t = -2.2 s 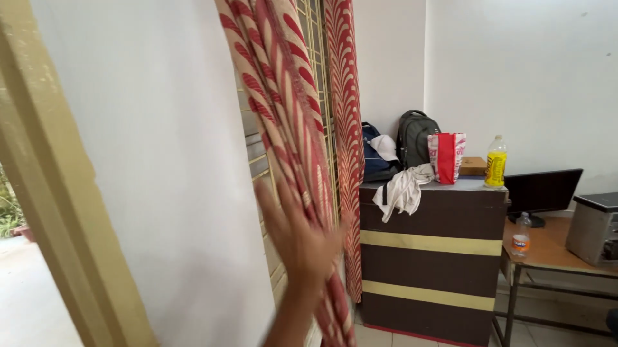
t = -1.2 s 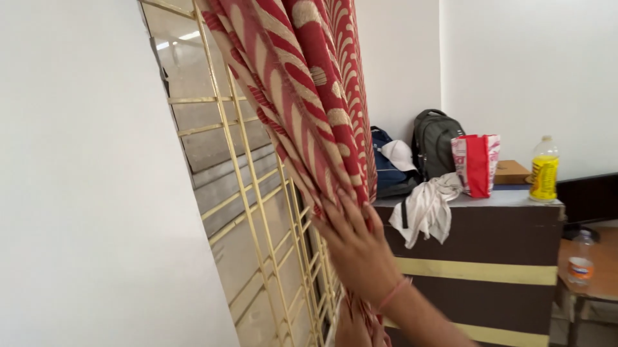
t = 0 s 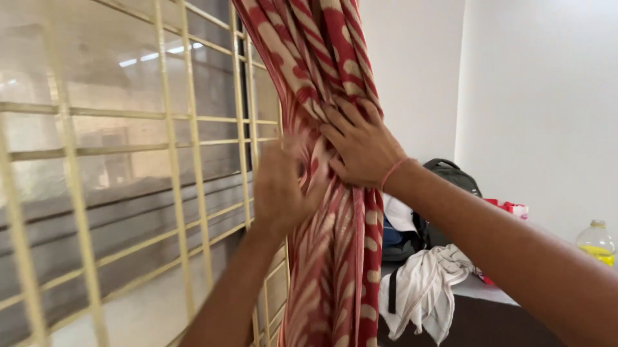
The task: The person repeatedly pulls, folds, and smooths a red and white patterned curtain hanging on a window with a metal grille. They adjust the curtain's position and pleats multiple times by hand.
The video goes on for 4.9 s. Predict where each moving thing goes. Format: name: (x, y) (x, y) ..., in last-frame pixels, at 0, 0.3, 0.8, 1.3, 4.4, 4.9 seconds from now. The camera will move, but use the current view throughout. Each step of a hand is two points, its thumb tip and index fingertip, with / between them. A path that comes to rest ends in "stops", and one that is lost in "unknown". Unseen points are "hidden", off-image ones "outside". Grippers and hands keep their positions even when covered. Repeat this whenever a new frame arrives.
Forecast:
red and white patterned curtain: (328, 169) (323, 152) (355, 131) (346, 114) (171, 188) (146, 173)
left hand: (327, 162)/(304, 129) (350, 38)/outside (362, 89)/(356, 64) (357, 114)/(355, 83) unknown
right hand: (330, 155)/(322, 122) (329, 138)/(330, 118) (318, 41)/outside (312, 21)/outside unknown

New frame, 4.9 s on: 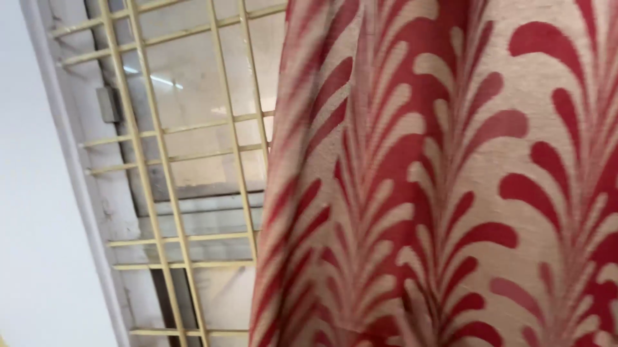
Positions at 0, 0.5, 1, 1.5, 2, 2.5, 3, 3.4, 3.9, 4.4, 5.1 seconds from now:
red and white patterned curtain: (367, 192) (262, 176) (171, 156) (48, 146) outside outside outside outside outside outside outside

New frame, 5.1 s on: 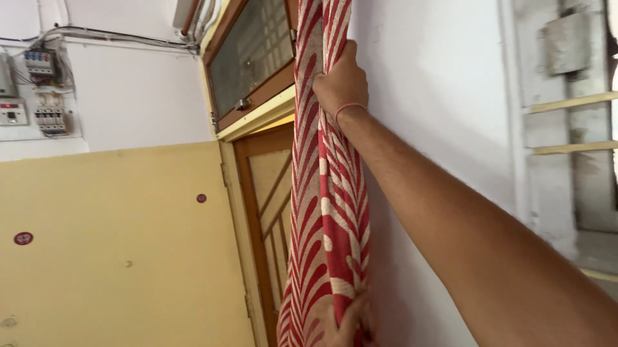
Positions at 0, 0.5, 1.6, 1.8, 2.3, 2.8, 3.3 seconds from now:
red and white patterned curtain: (328, 183) (357, 211) (283, 164) (295, 183) (324, 189) (320, 162) (319, 138)
left hand: (357, 335)/(359, 285) (385, 240)/(308, 183) (318, 181)/(243, 156) (304, 233)/(291, 244) (354, 318)/(340, 318) (284, 271)/(263, 272) (344, 153)/(302, 158)
right hand: (320, 78)/(340, 41) (342, 62)/(345, 70) (268, 340)/(305, 277) (304, 259)/(324, 239) (292, 142)/(312, 38) (310, 210)/(345, 154) (319, 263)/(349, 212)

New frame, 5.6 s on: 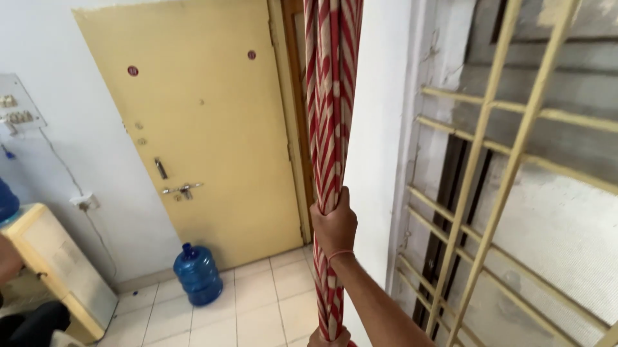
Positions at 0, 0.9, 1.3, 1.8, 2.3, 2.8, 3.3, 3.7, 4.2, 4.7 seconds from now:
red and white patterned curtain: (329, 164) (287, 192) (287, 189) (300, 193) (282, 185) (318, 166) (332, 166) (337, 160) (300, 154) (323, 154)
right hand: (318, 204)/(330, 191) (296, 207)/(298, 202) (300, 216)/(310, 213) (286, 259)/(305, 230) (294, 279)/(284, 270) (319, 270)/(325, 250) (317, 250)/(317, 240) (371, 247)/(361, 237) (334, 250)/(325, 242) (364, 244)/(346, 235)

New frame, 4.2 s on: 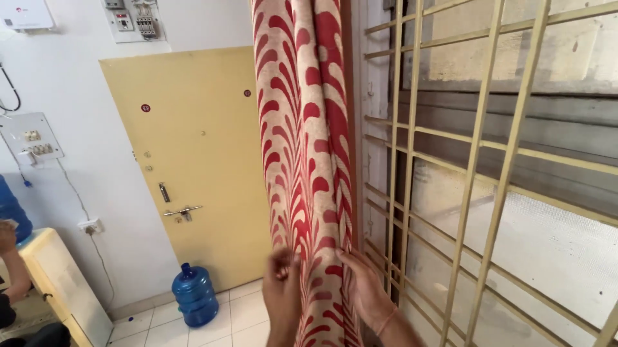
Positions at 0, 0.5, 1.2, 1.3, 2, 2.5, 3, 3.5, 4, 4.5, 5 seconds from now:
red and white patterned curtain: (311, 173) (329, 175) (334, 174) (328, 173) (331, 174) (358, 172) (347, 172) (334, 167) (328, 163) (314, 156) (316, 155)
left hand: (309, 260)/(309, 255) (294, 255)/(288, 255) (296, 262)/(300, 263) (311, 268)/(312, 267) (300, 247)/(300, 246) (311, 240)/(316, 242) (331, 238)/(336, 243) (310, 243)/(310, 241) (304, 251)/(303, 254) (275, 276)/(277, 267) (286, 277)/(287, 269)
right hand: (340, 251)/(332, 247) (365, 246)/(349, 242) (343, 241)/(356, 225) (330, 248)/(340, 230) (355, 247)/(350, 242) (371, 248)/(364, 244) (361, 255)/(347, 256) (339, 253)/(341, 240) (348, 246)/(349, 236) (346, 257)/(349, 244) (356, 250)/(358, 242)

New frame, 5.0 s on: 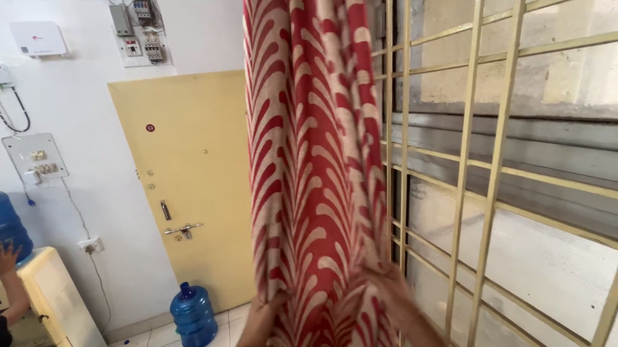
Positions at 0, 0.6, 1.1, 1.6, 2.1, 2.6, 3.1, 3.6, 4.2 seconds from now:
red and white patterned curtain: (317, 173) (328, 180) (341, 179) (303, 182) (317, 188) (324, 191) (335, 190) (330, 191) (312, 185)
left hand: (289, 295)/(290, 287) (268, 292)/(268, 294) (336, 306)/(325, 297) (316, 300)/(300, 293) (301, 330)/(297, 318) (312, 319)/(308, 306) (316, 333)/(317, 334) (305, 312)/(309, 308) (287, 324)/(280, 316)
right hand: (357, 267)/(359, 259) (370, 262)/(373, 255) (341, 288)/(358, 263) unknown

